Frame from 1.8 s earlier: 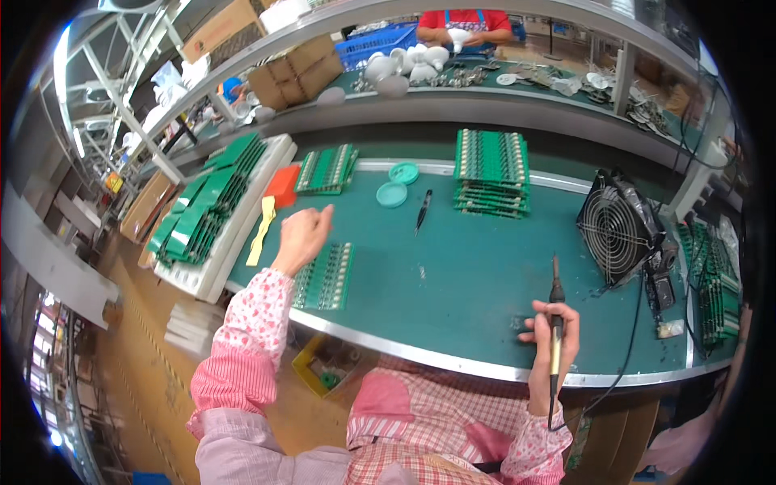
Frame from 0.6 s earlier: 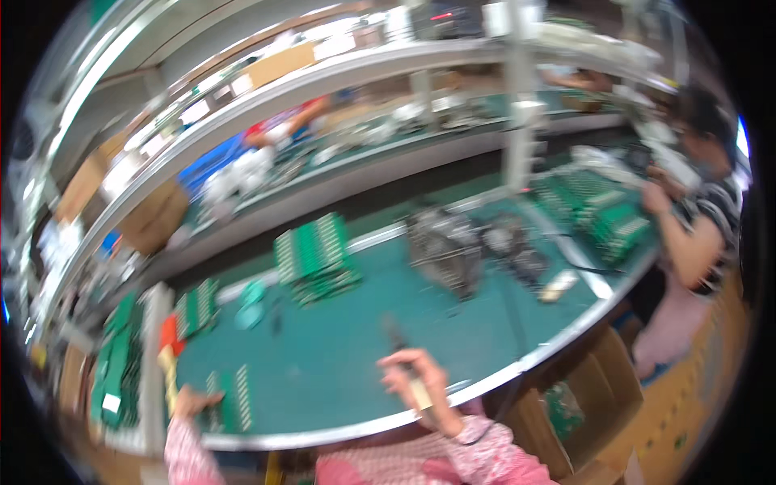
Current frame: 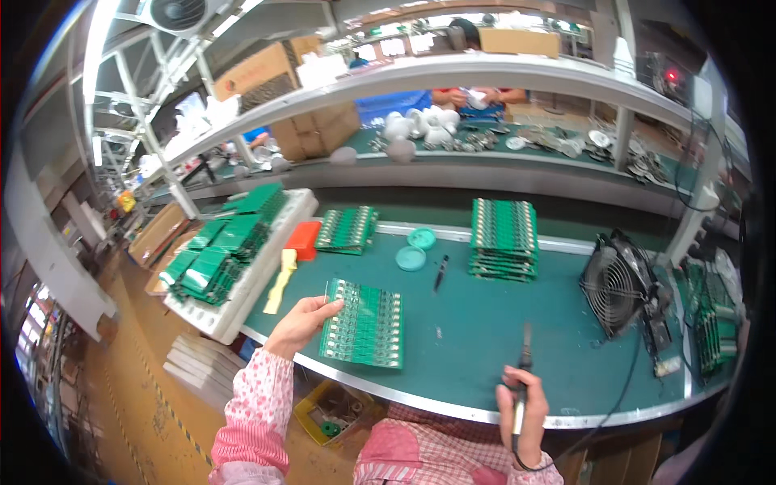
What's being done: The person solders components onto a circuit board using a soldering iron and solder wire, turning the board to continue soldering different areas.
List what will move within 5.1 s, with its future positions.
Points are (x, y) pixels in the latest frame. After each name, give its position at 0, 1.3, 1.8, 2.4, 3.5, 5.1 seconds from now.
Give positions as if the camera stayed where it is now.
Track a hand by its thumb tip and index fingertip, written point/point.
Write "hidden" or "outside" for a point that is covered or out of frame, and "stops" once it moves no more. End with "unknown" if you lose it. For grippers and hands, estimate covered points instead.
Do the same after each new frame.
green circuit board panel: (364, 324) (494, 387) (502, 377) stops
soldering iron: (523, 382) (533, 404) (545, 408) (501, 438) (479, 443) (541, 378)
thin solder wire: (325, 295) (407, 402) (418, 403) (421, 406) (422, 406) (420, 393)
left hand: (339, 305)/(348, 311) (443, 418)/(436, 414) (444, 407)/(442, 406) (447, 410)/(446, 406) (448, 409)/(452, 400) (449, 400)/(437, 405)
right hand: (503, 389)/(513, 374) (496, 425)/(516, 402) (523, 413)/(532, 391) (487, 430)/(489, 419) (473, 441)/(470, 431) (546, 366)/(540, 376)

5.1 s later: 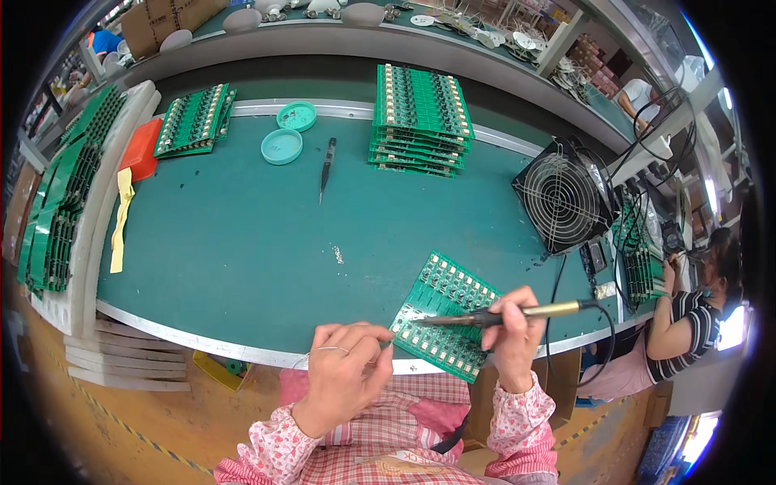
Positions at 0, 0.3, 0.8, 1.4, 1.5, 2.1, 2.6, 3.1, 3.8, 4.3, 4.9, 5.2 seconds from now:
soldering iron: (500, 316) (490, 336) (470, 386) (450, 391) (437, 397) (457, 406) (465, 399) (442, 402) (459, 408) (437, 409) (468, 351) (464, 361)
thin solder wire: (342, 349) (334, 352) (337, 347) (345, 347) (344, 347) (340, 351) (351, 351) (352, 347) (351, 350) (354, 348) (347, 354) (356, 375)
left hand: (383, 352)/(371, 364) (380, 356)/(369, 363) (380, 351)/(367, 360) (386, 348)/(373, 356) (386, 348)/(373, 355) (383, 354)/(370, 360) (390, 356)/(380, 361) (390, 352)/(381, 356) (389, 356)/(380, 359) (390, 352)/(384, 350) (387, 360)/(378, 364) (396, 379)/(389, 380)
right hand: (507, 303)/(496, 312) (493, 336)/(486, 326) (444, 377)/(453, 372) (426, 380)/(430, 374) (421, 386)/(423, 380) (431, 396)/(434, 390) (442, 390)/(448, 383) (426, 392)/(429, 387) (438, 398)/(447, 393) (420, 396)/(424, 390) (453, 355)/(455, 341) (441, 370)/(443, 355)

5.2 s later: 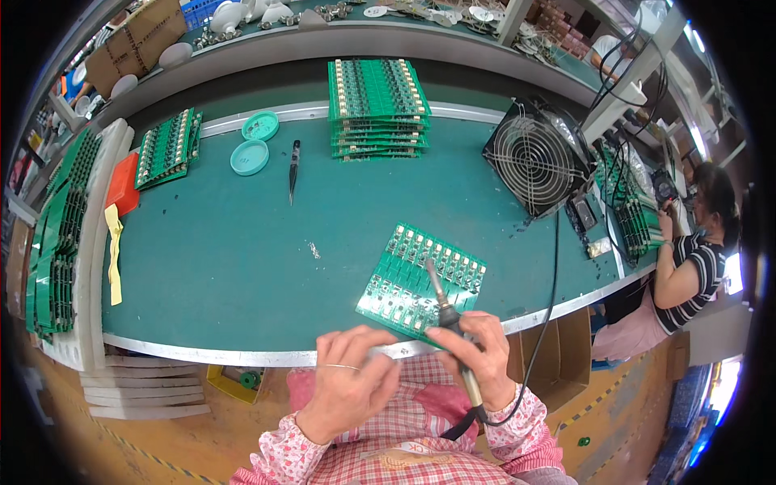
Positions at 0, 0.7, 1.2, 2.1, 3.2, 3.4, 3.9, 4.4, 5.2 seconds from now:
soldering iron: (456, 339) (478, 379) (464, 383) (486, 362) (489, 322) (508, 327) (487, 375) (455, 391) (500, 347)
thin solder wire: (349, 366) (350, 356) (352, 354) (349, 347) (348, 336) (347, 340) (360, 345) (360, 343) (357, 337)
left hand: (390, 366)/(382, 367) (383, 352)/(377, 360) (388, 347)/(380, 354) (386, 346)/(377, 353) (387, 339)/(378, 349) (385, 344)/(377, 353) (397, 345)/(390, 353) stops
right hand: (435, 351)/(433, 336) (456, 371)/(463, 365) (444, 375)/(449, 369) (468, 356)/(470, 353) (481, 309)/(479, 314) (508, 314)/(501, 320) (465, 369)/(470, 363) (443, 388)/(443, 384) (489, 338)/(486, 339)

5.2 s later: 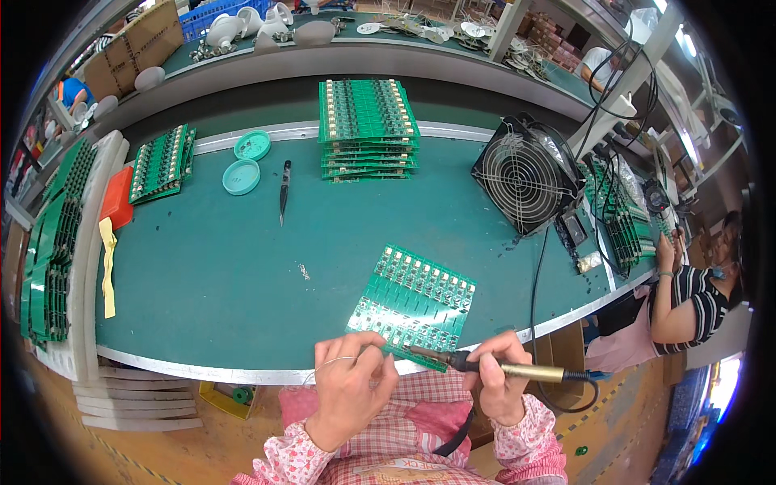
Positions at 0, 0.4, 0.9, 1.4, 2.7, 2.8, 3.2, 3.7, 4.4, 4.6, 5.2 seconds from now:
soldering iron: (489, 365) (486, 351) (483, 346) (525, 336) (463, 383) (464, 379) (491, 394) (478, 401) (456, 408) (454, 408) (498, 360)
thin solder wire: (347, 356) (352, 354) (353, 356) (344, 359) (383, 409) (385, 409) (357, 386) (360, 388) (365, 385) (362, 384) (360, 371)
left hand: (385, 363)/(378, 371) (387, 360)/(380, 368) (388, 361)/(381, 369) (382, 363)/(374, 370) (414, 409)/(415, 406) (410, 407)/(405, 409) (395, 380)/(389, 387) (397, 381)/(390, 387) (400, 377)/(394, 382) stops
right hand: (477, 357)/(474, 358) (475, 338)/(471, 343) (467, 336)/(465, 341) (532, 322)/(520, 326) (451, 402)/(446, 394) (452, 398)/(448, 390) (470, 392)/(478, 384) (454, 395)/(461, 388) (449, 402)/(446, 400) (448, 402)/(442, 401) (486, 352)/(484, 354)

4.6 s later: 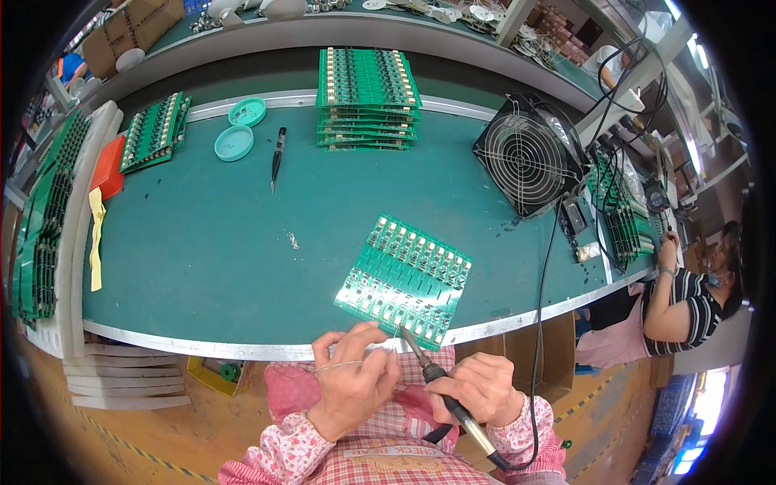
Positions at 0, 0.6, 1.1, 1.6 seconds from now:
soldering iron: (445, 392) (493, 344) (488, 324) (490, 333)
thin solder wire: (350, 363) (348, 348) stops
right hand: (438, 386)/(433, 384) (481, 335)/(479, 337) (478, 311)/(475, 319) (469, 328)/(470, 329)

